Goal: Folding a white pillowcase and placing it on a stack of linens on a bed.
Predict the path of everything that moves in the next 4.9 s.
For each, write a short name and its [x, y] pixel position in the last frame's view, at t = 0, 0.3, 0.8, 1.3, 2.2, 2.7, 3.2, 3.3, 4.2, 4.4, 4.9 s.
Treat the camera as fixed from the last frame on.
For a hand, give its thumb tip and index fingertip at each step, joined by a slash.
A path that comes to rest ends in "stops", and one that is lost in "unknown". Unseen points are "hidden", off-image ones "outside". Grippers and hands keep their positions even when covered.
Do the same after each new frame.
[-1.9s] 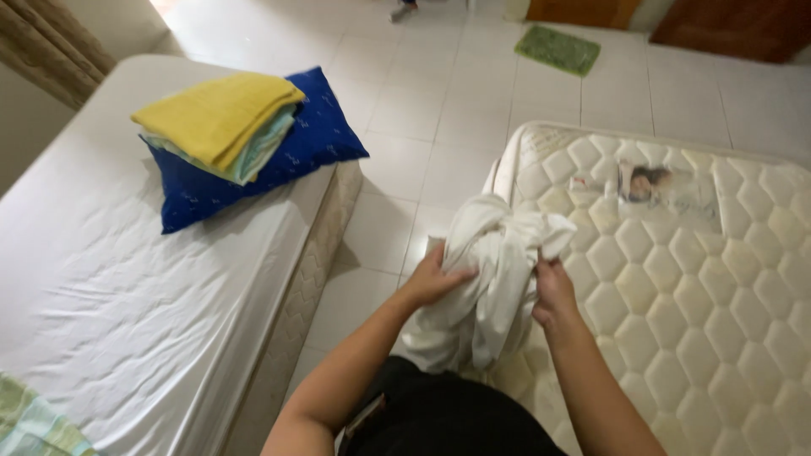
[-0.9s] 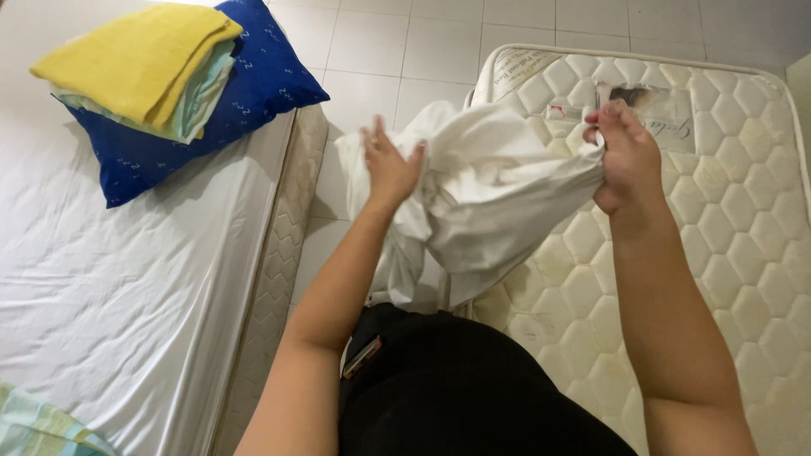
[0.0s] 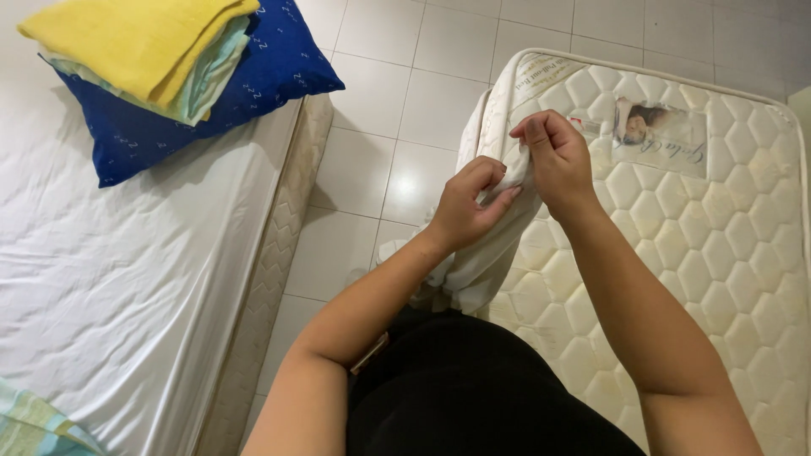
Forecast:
white pillowcase: [488, 247] [465, 216] [437, 188] [409, 172] [396, 157] [399, 147] [407, 140] [411, 144] [462, 158] [450, 177] [426, 200]
left hand: [514, 191]/[499, 187] [471, 160]/[463, 156] [437, 133]/[437, 130] [404, 119]/[403, 114] [405, 105]/[413, 93] [400, 115]/[401, 99] [392, 124]/[411, 104] [400, 129]/[415, 110] [447, 182]/[446, 165] [442, 170]/[446, 153] [431, 187]/[431, 181]
right hand: [530, 121]/[520, 137] [516, 117]/[495, 110] [467, 121]/[471, 107] [437, 105]/[441, 89] [423, 92]/[423, 65] [436, 75]/[430, 62] [446, 56]/[442, 46] [460, 59]/[455, 45] [528, 80]/[527, 69] [497, 105]/[490, 93] [456, 142]/[439, 132]

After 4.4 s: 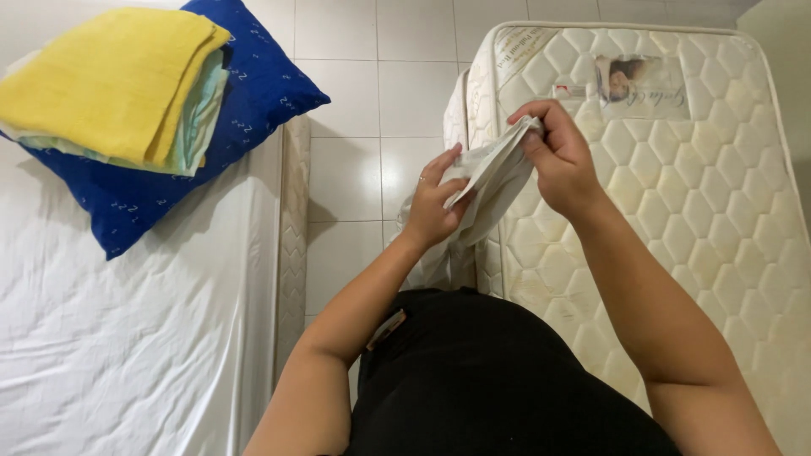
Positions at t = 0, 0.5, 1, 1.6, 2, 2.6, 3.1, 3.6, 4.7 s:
white pillowcase: [482, 203] [465, 232] [453, 241] [525, 250] [543, 286] [542, 233] [491, 239] [497, 254] [503, 258]
left hand: [465, 191]/[467, 174] [464, 216]/[463, 210] [434, 222]/[437, 215] [469, 187]/[470, 181] [534, 224]/[533, 217] [387, 238]/[381, 237] [405, 211]/[406, 201] [447, 215]/[450, 223] [510, 170]/[513, 170]
right hand: [528, 130]/[519, 119] [490, 173]/[471, 166] [496, 188]/[492, 200] [608, 209]/[627, 193] [558, 222]/[552, 204] [742, 146]/[748, 143] [613, 220]/[621, 199] [531, 197]/[529, 182] [520, 233]/[521, 217]

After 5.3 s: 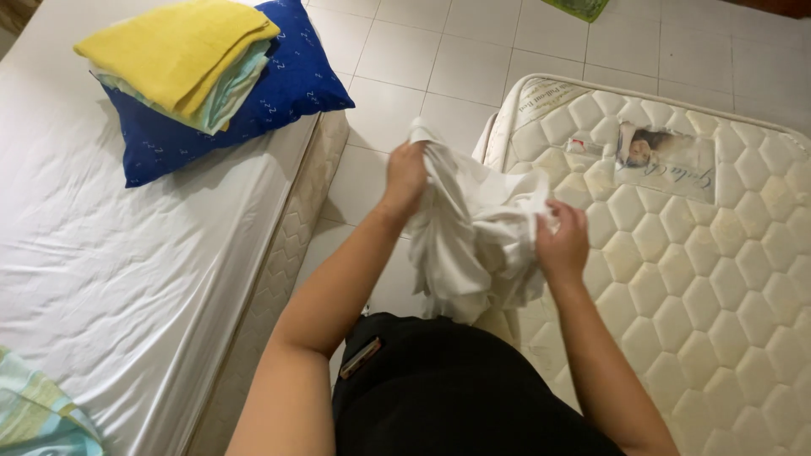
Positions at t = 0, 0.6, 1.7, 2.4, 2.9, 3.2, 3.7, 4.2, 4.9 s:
white pillowcase: [476, 231] [464, 206] [429, 195] [327, 124] [372, 107] [447, 136] [424, 122] [391, 102] [430, 136]
left hand: [419, 137]/[435, 151] [454, 161]/[427, 106] [371, 92]/[377, 72] [299, 83]/[285, 73] [248, 12]/[248, 6] outside [375, 5]/outside [302, 76]/[312, 75] [468, 92]/[457, 120]
right hand: [538, 217]/[536, 208] [503, 185]/[499, 185] [508, 163]/[527, 156] [346, 81]/[341, 80] [559, 136]/[563, 127] [604, 189]/[631, 192] [487, 153]/[481, 149] [476, 26]/[470, 11] [425, 149]/[446, 152]

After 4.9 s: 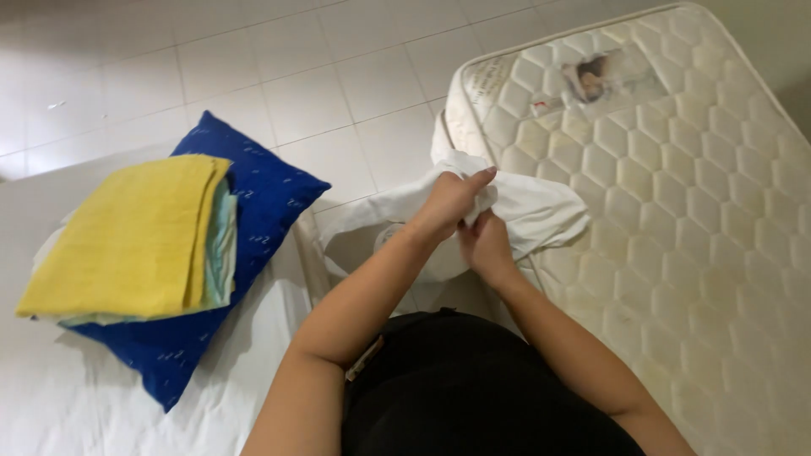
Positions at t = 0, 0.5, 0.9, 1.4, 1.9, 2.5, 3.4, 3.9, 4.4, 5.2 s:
white pillowcase: [456, 222] [499, 249] [535, 254] [550, 258] [550, 250] [577, 259] [594, 256] [618, 251] [581, 260] [551, 264]
left hand: [484, 170]/[478, 196] [514, 192]/[500, 190] [529, 226]/[525, 212] [597, 277]/[604, 261] [594, 269]/[586, 259] [557, 253]/[548, 249] [497, 225]/[497, 214] [646, 266]/[652, 260] [615, 287]/[626, 279] [540, 291]/[554, 279]
right hand: [452, 233]/[471, 224] [536, 198]/[530, 186] [571, 232]/[557, 212] [625, 247]/[614, 222] [605, 252]/[599, 219] [677, 219]/[664, 203] [803, 245]/[801, 232] [656, 279]/[669, 261] [632, 292]/[642, 277] [564, 294]/[563, 278]

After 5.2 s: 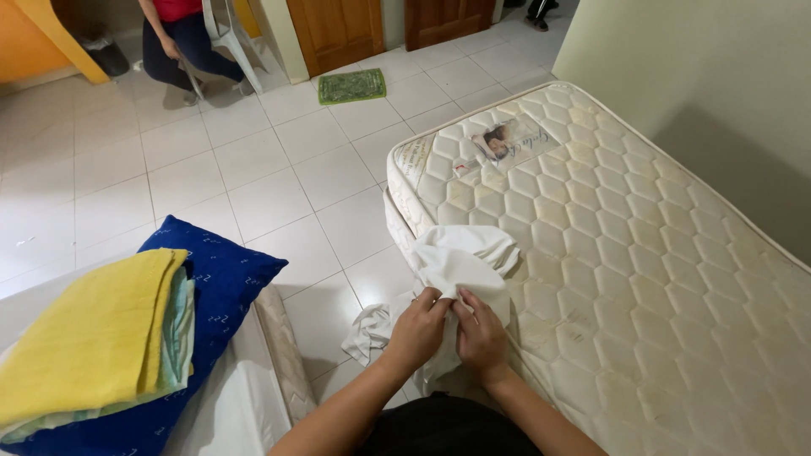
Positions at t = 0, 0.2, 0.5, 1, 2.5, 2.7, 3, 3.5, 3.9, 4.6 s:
white pillowcase: [444, 289] [436, 289] [423, 299] [428, 294] [477, 291] [482, 298] [486, 292] [487, 288] [492, 281] [487, 279]
left hand: [441, 315]/[449, 302] [430, 323]/[436, 309] [381, 310]/[380, 295] [303, 333]/[299, 326] [467, 320]/[467, 302] [437, 318]/[433, 308] [420, 314]/[417, 308] [458, 303]/[456, 292] [498, 295]/[496, 279] [484, 295]/[491, 280]
right hand: [461, 314]/[453, 299] [446, 321]/[445, 303] [431, 321]/[416, 303] [549, 239]/[545, 230] [486, 306]/[486, 296] [498, 278]/[503, 275] [520, 252]/[523, 251] [524, 248]/[523, 241] [505, 298]/[497, 276] [504, 290]/[495, 280]

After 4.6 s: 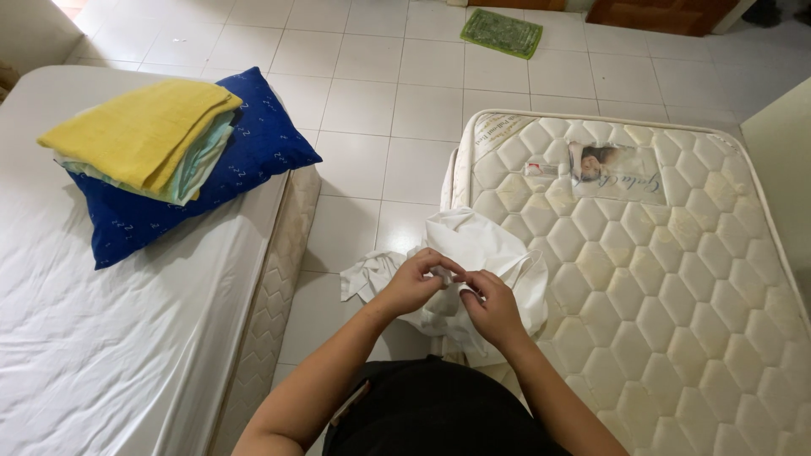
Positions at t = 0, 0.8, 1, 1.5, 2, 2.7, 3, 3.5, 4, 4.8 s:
white pillowcase: [456, 272] [446, 271] [445, 269] [451, 272] [457, 271] [435, 273] [437, 273] [441, 273] stops
left hand: [444, 283]/[460, 275] [438, 268]/[449, 265] [453, 287]/[453, 274] [461, 299]/[462, 276] [470, 297]/[469, 274] [455, 249]/[457, 240] [465, 236]/[477, 212] [479, 263]/[506, 227] [488, 270]/[481, 253] [484, 273]/[481, 263]
right hand: [465, 291]/[464, 277] [460, 275]/[455, 270] [464, 273]/[455, 268] [468, 266]/[471, 268] [479, 268]/[476, 272] [457, 251]/[468, 249] [463, 250]/[472, 249] [479, 258]/[486, 257] [493, 263]/[496, 261] [491, 272]/[492, 269]

